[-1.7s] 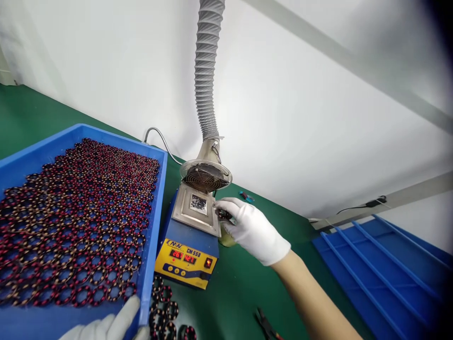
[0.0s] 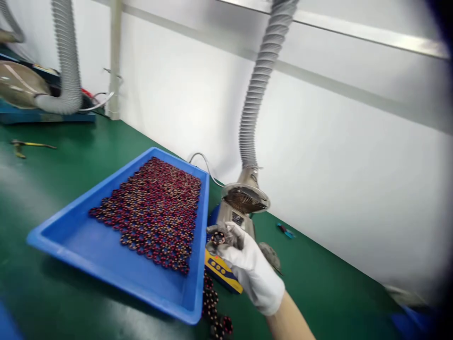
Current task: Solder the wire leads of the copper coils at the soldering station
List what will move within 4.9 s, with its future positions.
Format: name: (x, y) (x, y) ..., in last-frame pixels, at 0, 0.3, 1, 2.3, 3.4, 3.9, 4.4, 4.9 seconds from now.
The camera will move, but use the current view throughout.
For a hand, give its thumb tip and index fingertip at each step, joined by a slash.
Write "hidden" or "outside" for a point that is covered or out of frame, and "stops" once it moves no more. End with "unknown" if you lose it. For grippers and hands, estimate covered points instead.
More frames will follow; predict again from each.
copper-wound ring coil: (218, 239) (109, 247) (117, 236) stops
copper-wound ring coil: hidden hidden hidden (307, 297) (308, 292) (282, 281) (292, 281) (289, 286)
right hand: (215, 246)/(217, 230) (109, 249)/(107, 250) (254, 248)/(251, 232) (300, 304)/(310, 283) (329, 295)/(307, 271) (273, 281)/(267, 259) (310, 291)/(292, 268) (298, 289)/(269, 263)

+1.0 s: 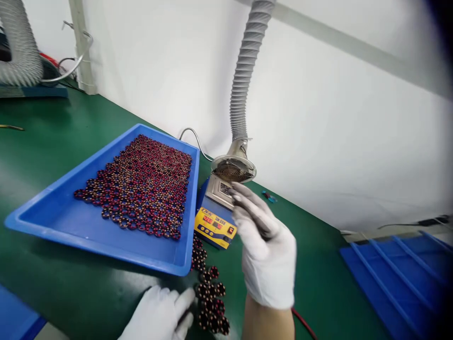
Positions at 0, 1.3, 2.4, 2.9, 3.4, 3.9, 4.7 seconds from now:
copper-wound ring coil: hidden (278, 244) (279, 240) (260, 234) (267, 233) (265, 238) (271, 241)
left hand: (183, 314)/(190, 295) (267, 244)/(279, 232) (269, 242)/(276, 233) (260, 239)/(280, 227) (251, 241)/(266, 218) (252, 236)/(268, 231) (261, 214)/(254, 207)
right hand: (234, 209)/(231, 195) (272, 250)/(283, 233) (297, 240)/(281, 224) (253, 236)/(249, 219) (282, 239)/(269, 223) (272, 238)/(250, 222) (255, 240)/(278, 252)

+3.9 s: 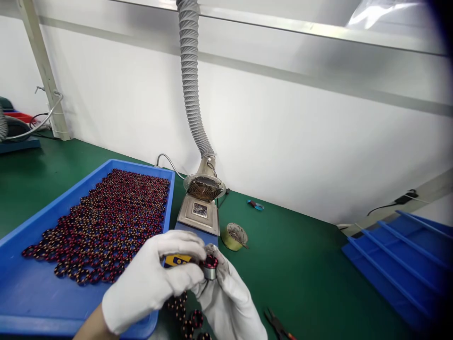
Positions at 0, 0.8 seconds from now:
left hand: (196, 267)/(206, 258) (186, 242)/(186, 234)
right hand: (216, 266)/(202, 249) (205, 271)/(221, 282)

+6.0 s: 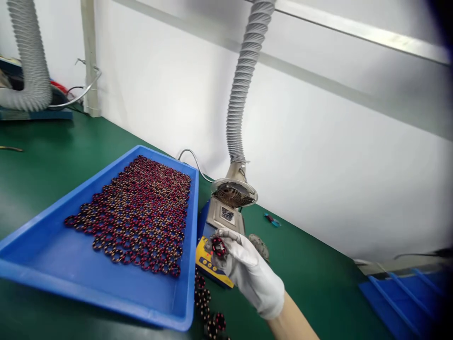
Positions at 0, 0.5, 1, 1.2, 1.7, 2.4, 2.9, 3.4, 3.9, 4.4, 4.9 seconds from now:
copper-wound ring coil: (219, 247) (76, 261) (85, 243) stops
copper-wound ring coil: hidden hidden hidden outside (307, 318) (292, 300) (282, 286) (271, 280) (282, 290) (273, 280) (280, 283)
right hand: (224, 243)/(217, 237) (71, 262)/(69, 263) (169, 233)/(163, 218) (294, 301)/(296, 292) (338, 302)/(315, 268) (285, 312)/(303, 293) (291, 286)/(274, 261) (285, 282)/(265, 261) (291, 291)/(265, 264) (292, 288)/(266, 259) (268, 286)/(294, 294)

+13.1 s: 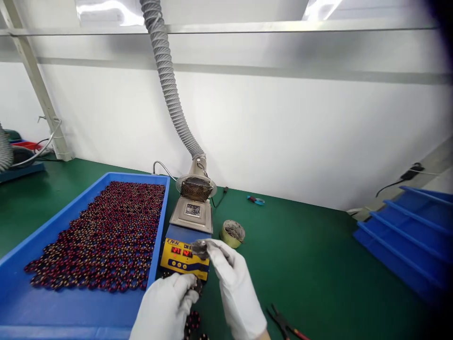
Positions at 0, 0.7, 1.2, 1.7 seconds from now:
copper-wound ring coil: (196, 286) (172, 272) (195, 262) (223, 250)
left hand: (182, 292)/(193, 285) (172, 276)/(173, 272) unknown
right hand: (207, 244)/(198, 240) (171, 300)/(162, 280) (180, 281)/(170, 274) (217, 260)/(213, 246)

